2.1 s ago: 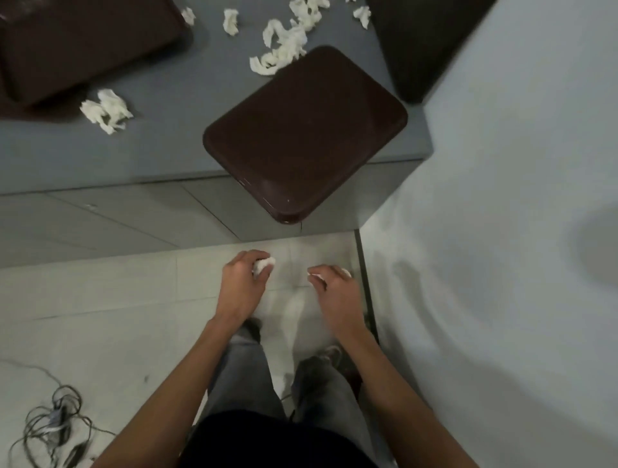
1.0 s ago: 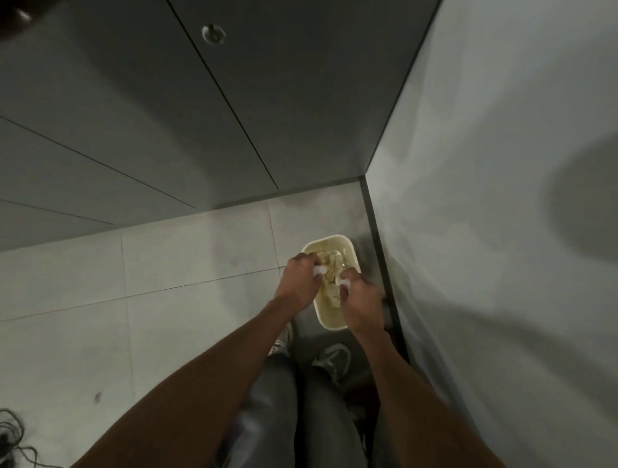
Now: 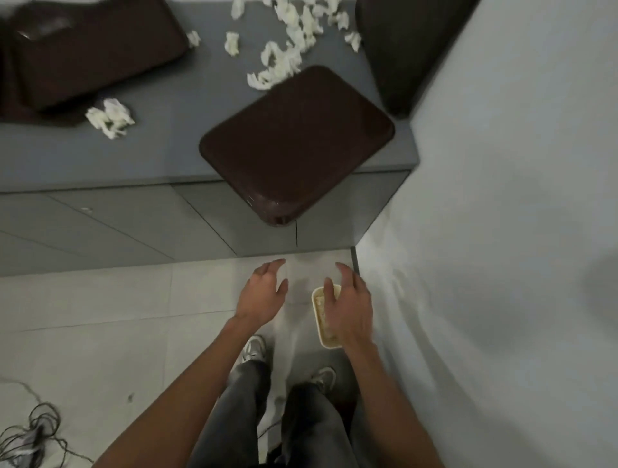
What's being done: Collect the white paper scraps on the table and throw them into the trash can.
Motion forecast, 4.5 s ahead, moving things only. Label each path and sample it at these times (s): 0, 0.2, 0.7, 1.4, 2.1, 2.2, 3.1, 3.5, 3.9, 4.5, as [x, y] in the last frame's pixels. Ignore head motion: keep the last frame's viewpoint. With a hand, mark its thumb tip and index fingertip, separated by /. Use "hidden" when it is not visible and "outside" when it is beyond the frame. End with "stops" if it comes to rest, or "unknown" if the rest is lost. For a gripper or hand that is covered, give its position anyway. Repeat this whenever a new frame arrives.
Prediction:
crumpled white paper scrap: [99, 120] [99, 120] [99, 120] [98, 117] [114, 131] [116, 134] [124, 134] [166, 136] [249, 214] [310, 292]
crumpled white paper scrap: [118, 113] [118, 113] [118, 113] [115, 110] [158, 134] [162, 132] [170, 130] [225, 144] [329, 219] [350, 301]
left hand: [285, 279]/[282, 259] [243, 260]/[242, 245] [97, 180]/[105, 174] [79, 111]/[74, 98] [88, 116]/[97, 107] [88, 118]/[97, 114] [89, 116]/[105, 110] [149, 130]/[151, 115] [249, 209]/[254, 203] [320, 294]/[323, 289]
right hand: [329, 279]/[338, 264] [299, 258]/[310, 242] [168, 170]/[188, 159] [92, 94]/[102, 92] [139, 109]/[133, 110] [141, 115]/[140, 109] [133, 107]/[126, 97] [196, 131]/[193, 108] [323, 220]/[322, 206] [348, 306]/[354, 300]

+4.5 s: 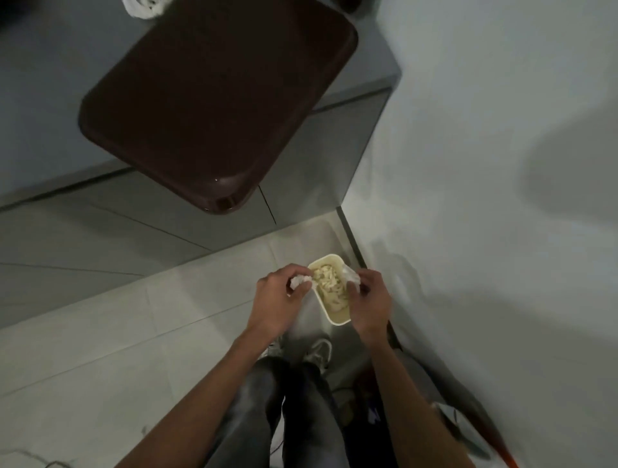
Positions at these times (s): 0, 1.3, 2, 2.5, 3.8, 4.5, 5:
left hand: [312, 285]/[314, 277] [323, 277]/[317, 262] [176, 307]/[170, 266] outside outside outside outside
right hand: [350, 284]/[356, 275] [345, 286]/[348, 277] [243, 296]/[273, 256] outside/[62, 159] outside outside outside

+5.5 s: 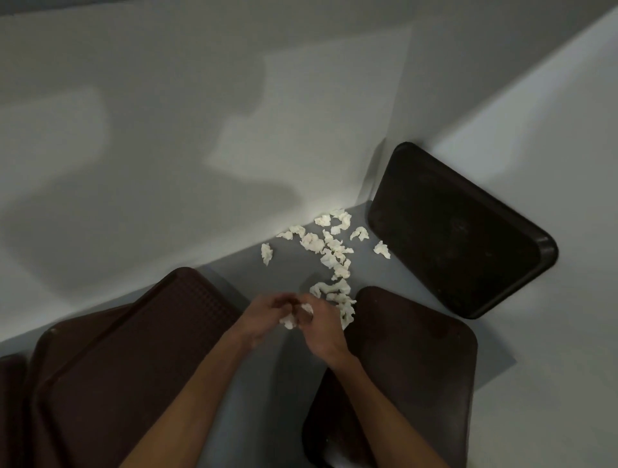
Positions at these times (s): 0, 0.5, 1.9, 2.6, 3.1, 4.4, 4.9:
small white paper scrap: [288, 320] [334, 349] outside outside hidden hidden hidden
small crumpled white paper scrap: [307, 309] [409, 371] outside outside hidden hidden hidden
long white paper strip: [328, 337] [328, 337] [328, 337] [328, 337] [328, 337] [328, 337] [341, 330]
left hand: [289, 310]/[298, 300] [334, 360]/[346, 353] outside outside outside [343, 363]/[341, 362] [329, 338]/[325, 330]
right hand: [298, 309]/[291, 300] [409, 367]/[400, 365] outside outside outside [402, 373]/[399, 365] [358, 333]/[354, 314]

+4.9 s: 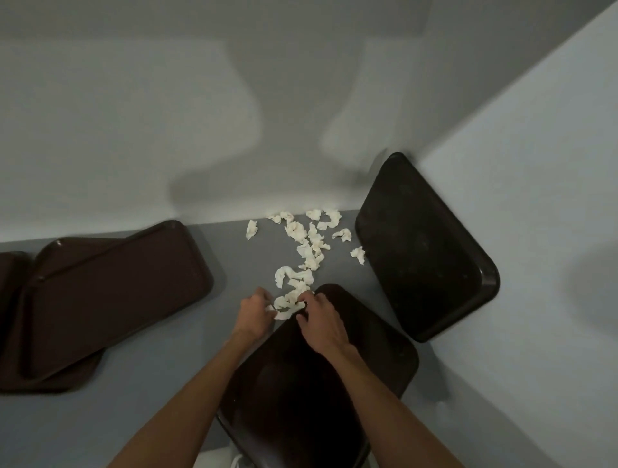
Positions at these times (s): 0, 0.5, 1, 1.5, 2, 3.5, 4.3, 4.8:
long white paper strip: [288, 312] [273, 280] [269, 296] hidden hidden outside outside hidden
crumpled white paper scrap: [289, 299] [289, 299] [287, 300] [285, 301] [262, 308] outside outside hidden
left hand: [272, 313]/[270, 305] [243, 277]/[256, 277] [268, 283]/[282, 289] [230, 283]/[226, 299] [215, 333]/[235, 333] outside outside outside
right hand: [296, 315]/[299, 297] [300, 280]/[299, 280] [268, 303]/[268, 286] [290, 302]/[292, 290] [276, 310]/[270, 304] outside outside outside

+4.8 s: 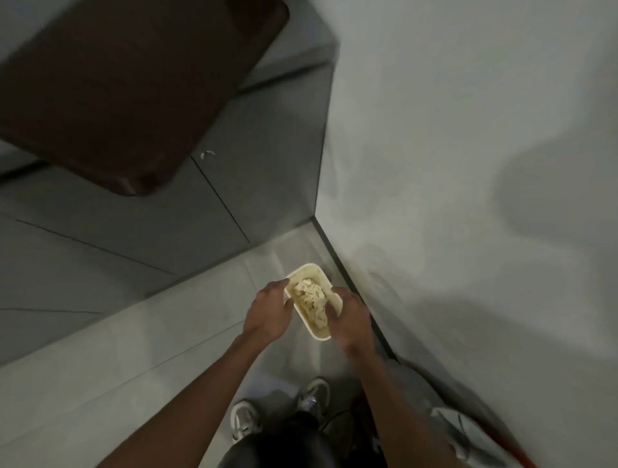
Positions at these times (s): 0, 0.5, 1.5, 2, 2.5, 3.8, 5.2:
small crumpled white paper scrap: outside outside outside outside outside hidden [292, 281]
curved white paper scrap: outside outside outside outside outside hidden [336, 283]
left hand: [292, 298]/[287, 279] [100, 290]/[106, 241] outside outside outside outside [302, 286]/[298, 277]
right hand: [328, 305]/[332, 292] [155, 283]/[195, 246] outside outside outside outside [333, 285]/[338, 282]

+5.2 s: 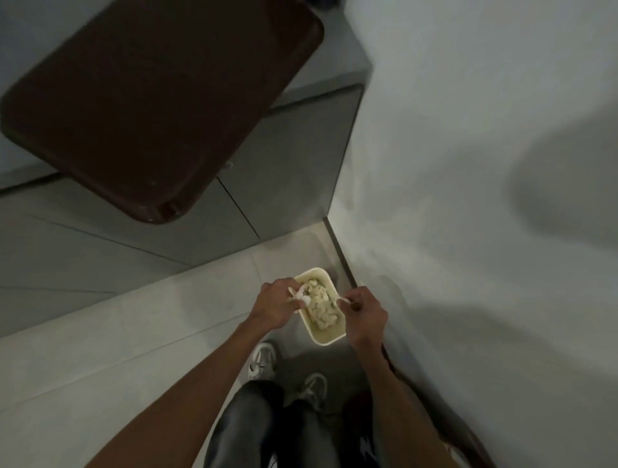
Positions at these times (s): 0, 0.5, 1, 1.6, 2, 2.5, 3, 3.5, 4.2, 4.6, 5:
left hand: [308, 303]/[306, 293] [311, 294]/[309, 288] [300, 286]/[296, 271] [203, 289]/[204, 253] outside outside outside outside outside outside outside
right hand: [339, 304]/[344, 302] [333, 305]/[334, 300] [334, 293]/[335, 287] [283, 253]/[285, 240] [160, 169]/[176, 154] [99, 2]/outside outside outside outside outside outside

